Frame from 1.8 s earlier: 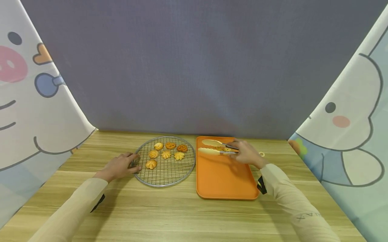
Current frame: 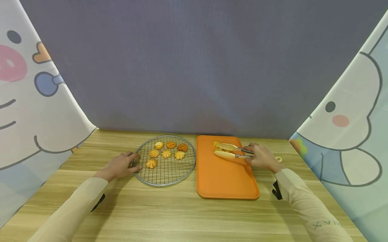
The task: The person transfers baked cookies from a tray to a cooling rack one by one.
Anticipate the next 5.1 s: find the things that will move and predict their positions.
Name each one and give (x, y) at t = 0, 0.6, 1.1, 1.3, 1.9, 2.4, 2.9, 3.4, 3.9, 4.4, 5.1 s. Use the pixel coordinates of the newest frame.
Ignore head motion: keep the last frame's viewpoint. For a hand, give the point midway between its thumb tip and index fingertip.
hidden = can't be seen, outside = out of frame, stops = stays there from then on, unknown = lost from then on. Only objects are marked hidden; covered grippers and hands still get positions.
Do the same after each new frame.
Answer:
metal tongs with cream tips: (244, 153) (244, 153) (243, 154) (244, 154) (244, 153) (239, 153) (228, 153) (215, 155) (200, 159) (192, 160) (191, 160)
flat round golden cookie: (218, 150) (218, 150) (217, 150) (218, 151) (218, 150) (213, 150) (200, 152) (187, 156) (173, 162) (166, 163) (165, 164)
right hand: (245, 156) (246, 156) (245, 157) (246, 156) (245, 156) (240, 156) (228, 156) (215, 158) (200, 162) (191, 162) (190, 162)

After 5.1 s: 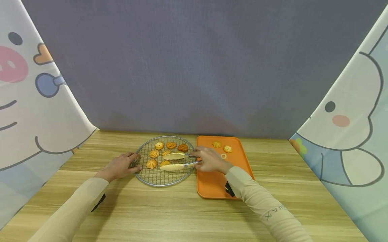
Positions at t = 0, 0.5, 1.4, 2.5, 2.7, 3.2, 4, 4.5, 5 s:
metal tongs with cream tips: (192, 160) (198, 156) (231, 149) (241, 147) (241, 147) (239, 146) stops
right hand: (190, 162) (198, 158) (230, 151) (242, 148) (242, 149) (241, 148) (241, 148) (239, 149) (238, 149)

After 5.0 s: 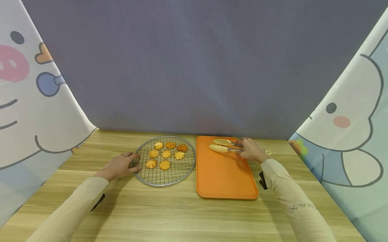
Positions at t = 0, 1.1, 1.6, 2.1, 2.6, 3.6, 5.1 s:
metal tongs with cream tips: (236, 147) (228, 150) (219, 153) (207, 158) (203, 161) (213, 158) (246, 152)
ridged star-shaped cookie: (213, 144) (204, 149) (193, 155) (182, 161) (179, 166) stops
right hand: (237, 150) (230, 153) (219, 157) (208, 161) (203, 165) (213, 161) (249, 155)

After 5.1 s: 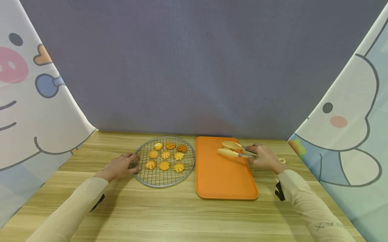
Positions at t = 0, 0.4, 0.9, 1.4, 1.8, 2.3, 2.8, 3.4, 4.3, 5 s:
metal tongs with cream tips: (246, 152) (250, 153) (249, 153) (249, 153) (248, 153) (241, 154) (232, 156) (217, 160) (192, 168) (189, 170)
pale swirl cookie: (226, 149) (226, 149) (226, 148) (226, 149) (224, 148) (216, 152) (207, 155) (190, 161) (165, 173) (162, 176)
right hand: (249, 155) (253, 156) (253, 157) (252, 157) (250, 156) (243, 157) (234, 160) (218, 163) (192, 171) (189, 172)

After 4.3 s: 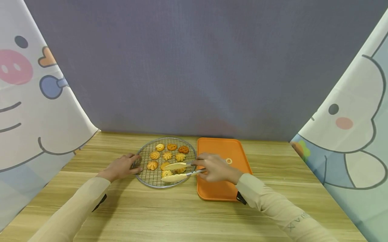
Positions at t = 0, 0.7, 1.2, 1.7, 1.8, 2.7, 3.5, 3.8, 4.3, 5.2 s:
metal tongs with cream tips: (193, 169) (190, 171) (194, 169) (210, 160) (214, 159) (244, 152) (261, 152) (268, 153) (273, 157) (273, 162)
right hand: (194, 172) (190, 173) (193, 172) (211, 164) (215, 162) (245, 155) (265, 155) (273, 155) (279, 160) (276, 167)

